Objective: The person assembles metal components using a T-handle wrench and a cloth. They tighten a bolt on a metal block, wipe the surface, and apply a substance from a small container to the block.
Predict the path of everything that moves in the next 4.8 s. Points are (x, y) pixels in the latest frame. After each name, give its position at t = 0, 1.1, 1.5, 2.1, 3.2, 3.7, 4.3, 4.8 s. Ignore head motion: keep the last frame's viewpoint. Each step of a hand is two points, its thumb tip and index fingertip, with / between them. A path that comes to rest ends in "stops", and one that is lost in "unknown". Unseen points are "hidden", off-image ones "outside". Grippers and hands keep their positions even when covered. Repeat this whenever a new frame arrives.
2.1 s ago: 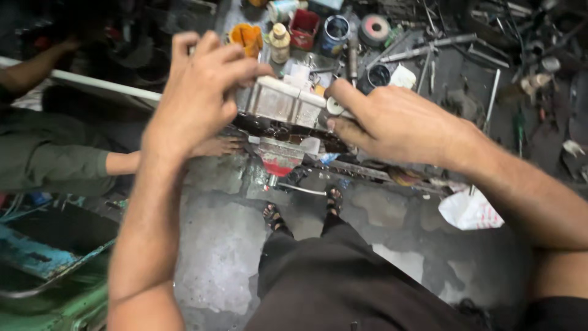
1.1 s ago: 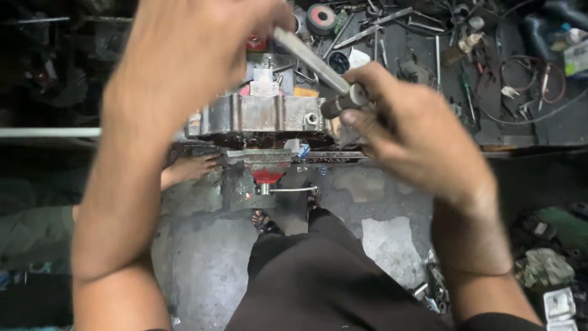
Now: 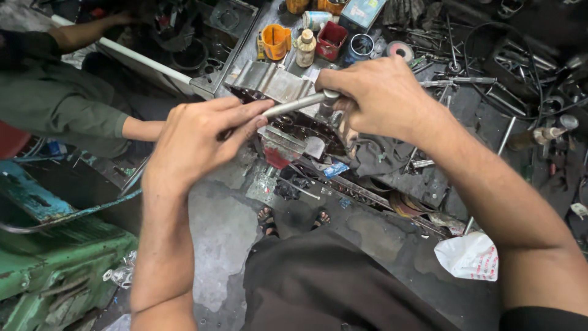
steel T-handle socket wrench: (331, 94) (336, 102) (328, 107) (325, 94) (348, 106) (341, 99) (331, 100) (325, 102)
left hand: (265, 118)/(274, 93) (253, 109)/(271, 91) (249, 115)/(270, 96) (261, 124)/(269, 103) (307, 159)/(301, 148) (291, 148)/(287, 139) (277, 129)/(276, 116) (270, 120)/(270, 108)
right hand: (344, 109)/(330, 89) (341, 116)/(344, 70) (279, 75)/(289, 63) (273, 75)/(279, 66) (284, 67)/(297, 72) (331, 43)/(324, 33) (269, 49)/(283, 49) (270, 64)/(287, 60)

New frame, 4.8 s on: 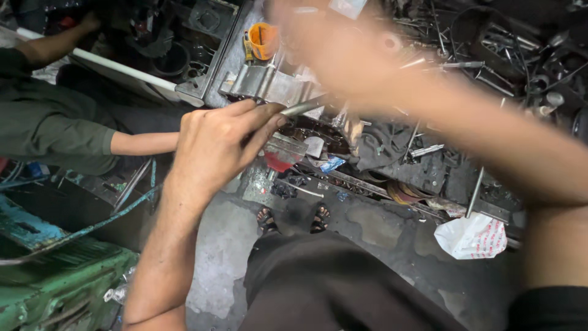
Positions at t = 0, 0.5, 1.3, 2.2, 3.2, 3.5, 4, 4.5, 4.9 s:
steel T-handle socket wrench: (338, 97) (336, 82) (360, 74) (474, 161) (470, 182) (430, 185) (386, 100) (356, 99) (349, 97)
left hand: (279, 121)/(277, 108) (271, 102)/(275, 87) (280, 61)/(276, 47) (475, 188)/(476, 158) (500, 196)/(480, 152) (478, 193)/(455, 170) (394, 110)/(386, 93) (366, 112)/(366, 93) (327, 114)/(360, 99)

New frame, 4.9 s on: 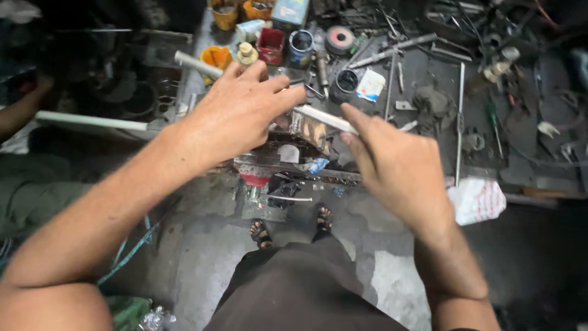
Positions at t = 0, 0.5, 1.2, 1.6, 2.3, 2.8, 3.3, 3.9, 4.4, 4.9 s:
steel T-handle socket wrench: (280, 101) (256, 107) (278, 92) (297, 85) (288, 95) (281, 111) (273, 115) (277, 105) (291, 104) (301, 92)
flat metal bar with a hole: (406, 106) (406, 106) (406, 106) (406, 106) (406, 106) (406, 106) (406, 106) (406, 106) (406, 106) (448, 71)
left hand: (268, 121)/(295, 99) (246, 112)/(268, 117) (288, 103)/(276, 92) (313, 92)/(288, 67) (250, 108)/(214, 107) (240, 94)/(218, 64) (245, 95)/(228, 61) (273, 115)/(208, 53) (299, 110)/(276, 70) (305, 98)/(300, 59)
right hand: (344, 139)/(343, 109) (249, 188)/(261, 144) (336, 40)/(318, 35) (316, 70)/(299, 62) (298, 104)/(305, 83) (286, 124)/(303, 116) (271, 131)/(283, 107) (283, 132)/(288, 94) (386, 101)/(377, 96) (406, 100)/(411, 92)

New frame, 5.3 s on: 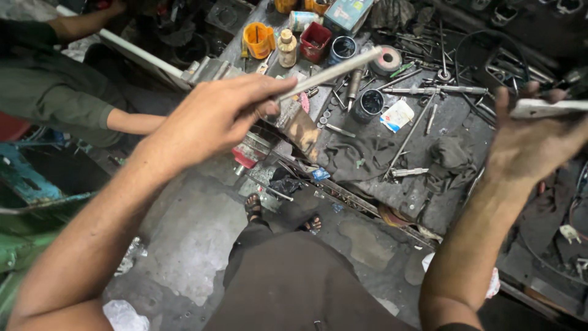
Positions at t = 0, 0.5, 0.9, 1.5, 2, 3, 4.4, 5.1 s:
steel T-handle socket wrench: (274, 99) (260, 96) (251, 88) (245, 88) (245, 87) (249, 93) (267, 86) (260, 94)
flat metal bar with a hole: (551, 109) (309, 105) (300, 104) (285, 103) (433, 86) (424, 58) (451, 189) (451, 189)
left hand: (276, 112)/(291, 78) (250, 106)/(231, 99) (224, 101)/(233, 85) (220, 103)/(229, 81) (221, 101)/(229, 84) (221, 109)/(232, 87) (309, 13)/outside (289, 5)/outside
right hand: (572, 101)/(553, 94) (310, 128)/(315, 102) (332, 106)/(339, 83) (291, 118)/(302, 114) (278, 123)/(293, 118) (317, 87)/(319, 90) (240, 156)/(250, 164) (258, 160)/(279, 169)

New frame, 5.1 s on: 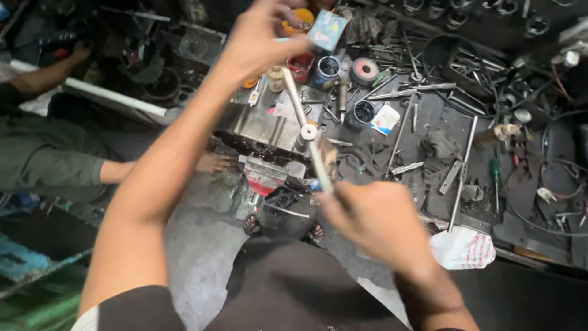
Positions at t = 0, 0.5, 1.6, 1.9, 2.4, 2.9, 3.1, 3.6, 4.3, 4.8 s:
left hand: (312, 49)/(299, 5) (333, 203)/(347, 181) (232, 125)/(233, 123) (376, 56)/(384, 12) (298, 189)/(308, 163) (387, 57)/(389, 43) (317, 165)/(321, 146) (269, 41)/(262, 1) (250, 107)/(249, 77) (347, 107)/(359, 71)
right hand: (321, 194)/(337, 196) (360, 67)/(367, 59) (368, 118)/(373, 111) (286, 198)/(300, 204) (341, 51)/(347, 57) (260, 200)/(278, 203) (362, 105)/(363, 107) (353, 178)/(356, 187) (371, 112)/(378, 122) (333, 141)/(330, 136)

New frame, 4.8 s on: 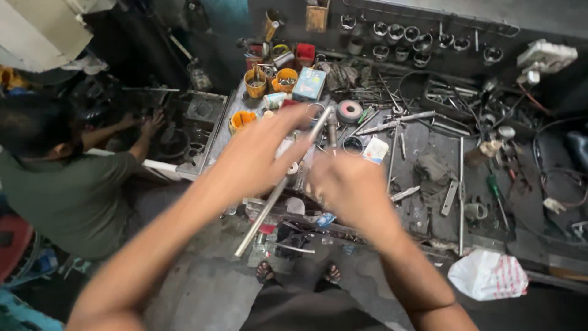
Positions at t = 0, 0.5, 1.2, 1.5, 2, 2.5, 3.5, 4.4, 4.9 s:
steel T-handle socket wrench: (292, 168) (291, 169) (291, 169) (291, 169) (294, 165) (294, 163) (289, 170) (288, 155) (297, 149)
left hand: (314, 143)/(319, 114) (321, 80)/(325, 68) (269, 119)/(279, 102) (286, 83)/(293, 75) (323, 232)/(320, 192) (258, 189)/(254, 188) (277, 104)/(275, 119) (292, 166)/(275, 152) (300, 165)/(285, 150)
right hand: (308, 174)/(306, 169) (298, 229)/(302, 223) (343, 213)/(354, 220) (313, 211)/(329, 218) (293, 157)/(277, 133) (303, 168)/(322, 143) (285, 187)/(293, 168) (327, 138)/(322, 127) (336, 122)/(326, 116)

